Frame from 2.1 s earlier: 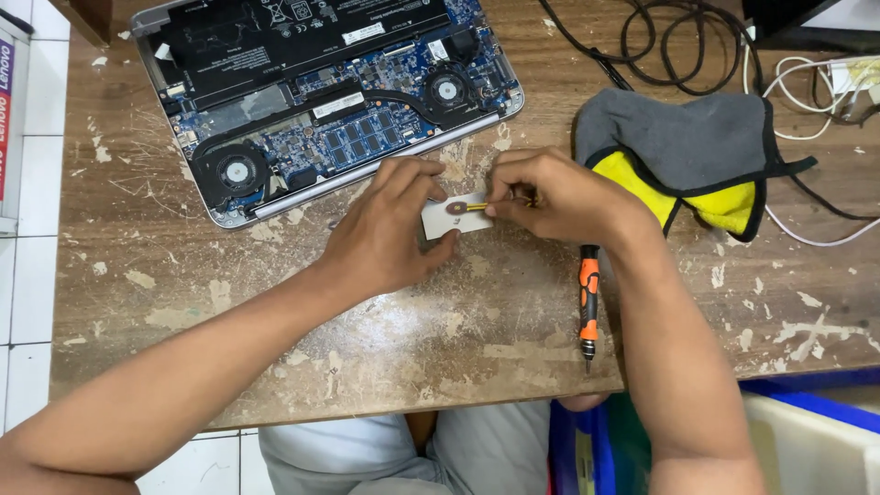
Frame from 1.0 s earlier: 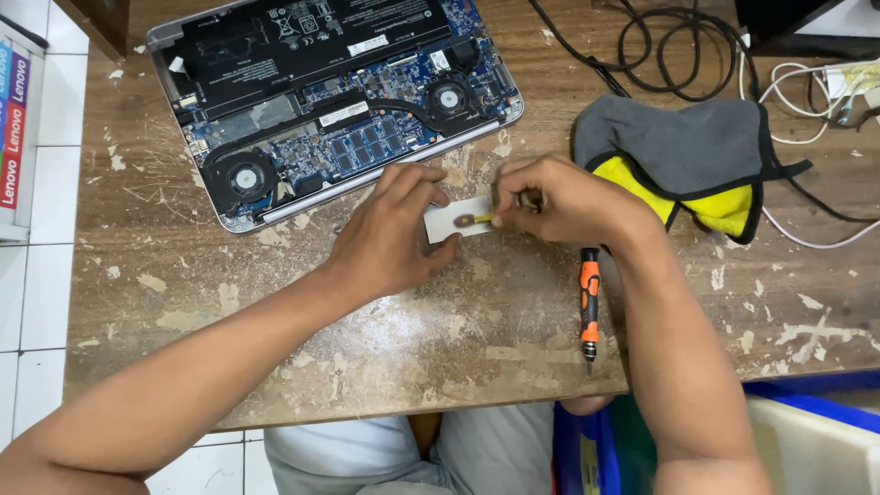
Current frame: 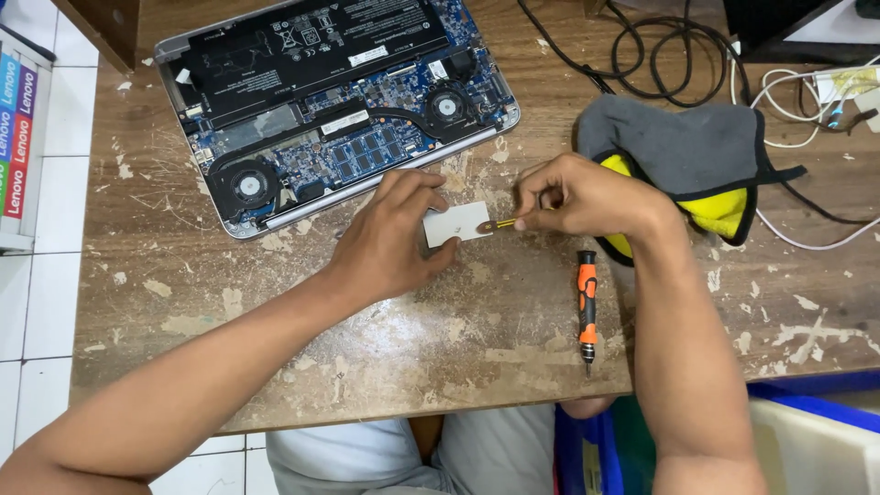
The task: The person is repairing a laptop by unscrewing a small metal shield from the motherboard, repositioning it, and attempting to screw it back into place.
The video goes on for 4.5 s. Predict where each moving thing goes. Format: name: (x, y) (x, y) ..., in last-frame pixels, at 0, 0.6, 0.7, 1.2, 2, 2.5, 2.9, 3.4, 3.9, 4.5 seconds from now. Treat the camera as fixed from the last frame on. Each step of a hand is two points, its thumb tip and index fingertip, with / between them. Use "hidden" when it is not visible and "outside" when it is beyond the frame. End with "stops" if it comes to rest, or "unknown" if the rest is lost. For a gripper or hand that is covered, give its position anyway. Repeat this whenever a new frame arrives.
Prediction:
yellow toothbrush: (529, 217) (486, 231) (491, 231) (530, 211) (477, 217) (478, 235) (487, 214) (498, 209) (509, 211) (527, 219)
left hand: (448, 246)/(441, 215) (446, 255)/(451, 225) (445, 259)/(453, 226) (440, 245)/(454, 226) (442, 245)/(452, 183) (437, 263)/(458, 187) (438, 253)/(455, 181) (441, 250)/(454, 182) (441, 252)/(457, 187) (440, 249)/(455, 196)
right hand: (519, 228)/(524, 232) (478, 236)/(480, 245) (481, 239)/(485, 245) (522, 223)/(526, 229) (463, 221)/(456, 230) (470, 243)/(472, 252) (483, 222)/(478, 231) (488, 215)/(493, 216) (489, 221)/(498, 224) (517, 231)/(520, 231)

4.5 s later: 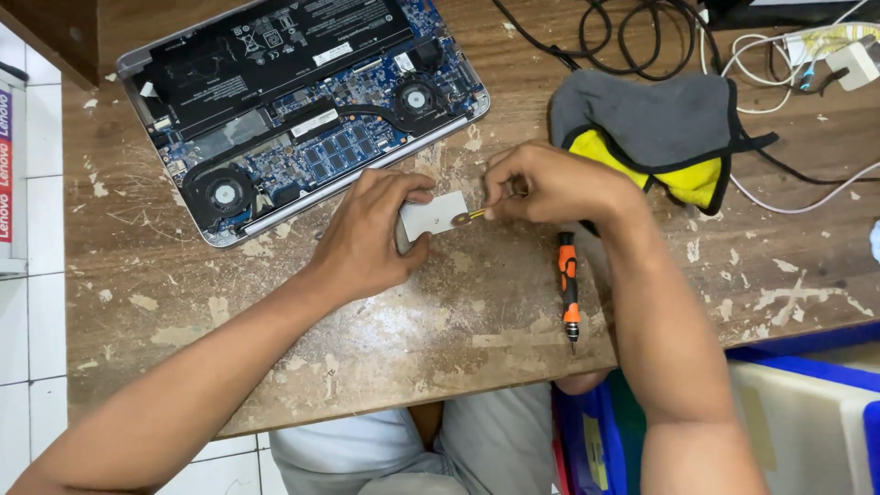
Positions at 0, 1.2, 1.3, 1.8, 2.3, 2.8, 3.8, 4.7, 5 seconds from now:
small silver metal shield: (435, 216) (431, 216) (431, 216) (434, 220) (435, 218) (435, 219) (441, 221) (415, 189) (410, 185)
yellow toothbrush: (503, 206) (498, 178) (487, 187) (480, 197) (484, 193) (480, 195) (477, 202) (472, 196) (479, 185)
left hand: (420, 242)/(431, 189) (418, 242)/(425, 177) (421, 242)/(424, 173) (422, 245)/(425, 175) (421, 243)/(423, 177) (421, 244)/(427, 178) (431, 240)/(425, 223) (422, 208)/(419, 153) (399, 195)/(428, 171)
right hand: (494, 218)/(497, 219) (472, 219)/(475, 183) (467, 234)/(454, 187) (466, 233)/(456, 201) (469, 234)/(459, 197) (469, 235)/(459, 199) (456, 235)/(457, 223) (433, 223)/(435, 218) (434, 210)/(438, 204)

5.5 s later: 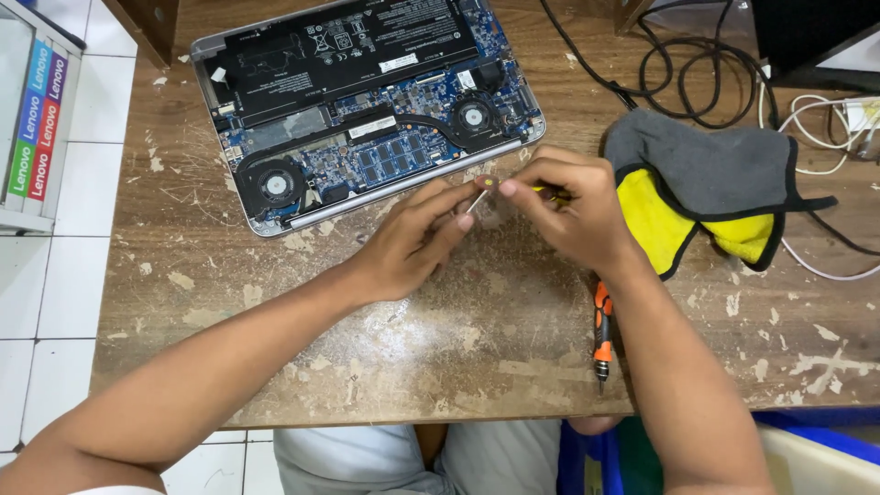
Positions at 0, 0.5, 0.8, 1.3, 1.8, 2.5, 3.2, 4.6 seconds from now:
small silver metal shield: (474, 203) (474, 205) (478, 208) (480, 208) (475, 205) (477, 208) (482, 205) (462, 217)
yellow toothbrush: (547, 194) (555, 198) (551, 185) (553, 178) (541, 189) (555, 182) (552, 182) (610, 176)
left hand: (460, 221)/(479, 185) (459, 217)/(484, 177) (467, 227)/(487, 177) (470, 233)/(489, 182) (464, 227)/(483, 181) (467, 231)/(489, 183) (472, 236)/(475, 179) (412, 153)/(377, 90)
right hand: (498, 186)/(507, 201) (507, 182)/(519, 209) (507, 175)/(516, 198) (523, 167)/(528, 200) (505, 179)/(511, 211) (515, 176)/(519, 200) (519, 183)/(518, 176) (482, 235)/(464, 199)

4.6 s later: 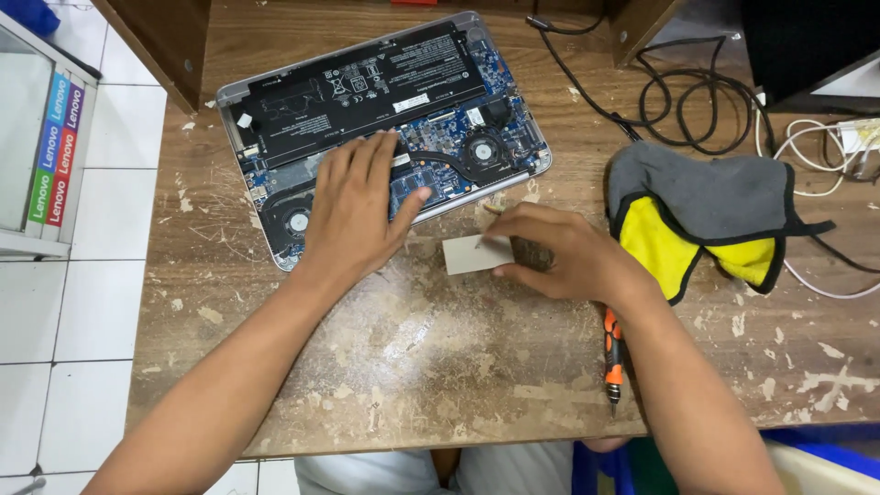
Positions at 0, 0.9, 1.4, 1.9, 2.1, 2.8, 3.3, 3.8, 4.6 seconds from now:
small silver metal shield: (477, 253) (566, 248) (498, 244) (463, 227) (463, 229) (413, 157) (394, 168) (379, 161) (376, 160)
yellow toothbrush: (615, 220) (615, 220) (615, 220) (615, 220) (615, 220) (608, 214) (509, 224) (464, 237) (446, 259)
opened laptop with exposed motherboard: (384, 139) (387, 148) (410, 174) (410, 189) stops
left hand: (428, 193)/(394, 135) (444, 248)/(416, 151) (468, 288)/(446, 185) (455, 250)/(451, 185) (444, 240)/(449, 223) (401, 168)/(410, 193) (391, 189)/(390, 165) (386, 176)/(391, 150) (394, 167)/(392, 151)
right hand: (496, 270)/(479, 236) (593, 270)/(565, 237) (519, 267)/(498, 222) (489, 244)/(466, 214) (485, 241)/(461, 216) (600, 222)/(611, 193) (509, 231)/(485, 217) (471, 237)/(462, 238) (452, 261)/(436, 260)

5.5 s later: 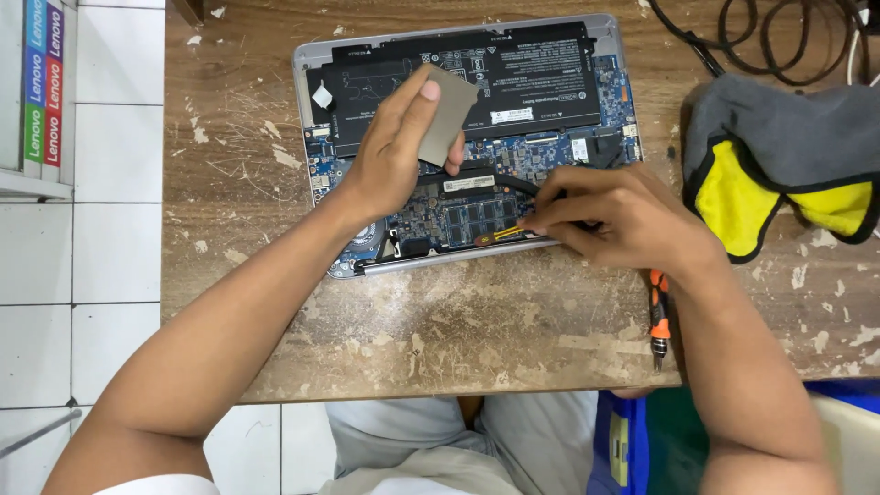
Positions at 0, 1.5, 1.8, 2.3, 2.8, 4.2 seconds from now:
small silver metal shield: (444, 118) (504, 205) (501, 207) (494, 214) (483, 220) (482, 223)
yellow toothbrush: (535, 227) (584, 150) stops
left hand: (435, 89)/(472, 103) (517, 229)/(525, 150) (512, 230)/(522, 147) (457, 178)/(483, 111) (442, 228)/(479, 141) (450, 231)/(477, 145)
right hand: (548, 223)/(525, 230) (530, 218)/(526, 194) (531, 223)/(524, 203) (518, 231)/(509, 217) (511, 237)/(497, 225) (513, 240)/(492, 228)

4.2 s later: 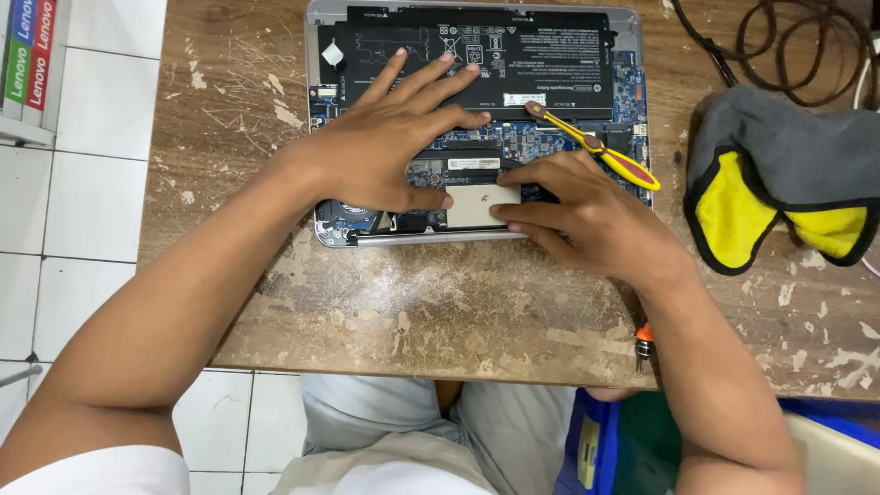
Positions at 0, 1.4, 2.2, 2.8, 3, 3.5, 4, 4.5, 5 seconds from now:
small silver metal shield: (483, 205) (481, 205) (481, 205) (480, 203) (488, 203) (502, 203) (500, 208) (490, 205) (483, 206)
yellow toothbrush: (593, 143) (593, 143) (593, 143) (593, 143) (593, 143) (593, 143) (583, 138) (588, 143) (577, 175)
left hand: (448, 211)/(486, 125) (450, 212)/(486, 123) (454, 224)/(487, 123) (485, 229)/(479, 121) (494, 226)/(480, 121) (511, 217)/(487, 129) (510, 208)/(488, 121) (499, 206)/(484, 131) (443, 205)/(480, 133)
right hand: (513, 225)/(493, 210) (556, 213)/(516, 214) (567, 229)/(517, 224) (583, 223)/(513, 224) (579, 223)/(514, 229) (558, 231)/(531, 235) (561, 161)/(563, 133) (577, 147)/(571, 138) (565, 177)/(555, 177)

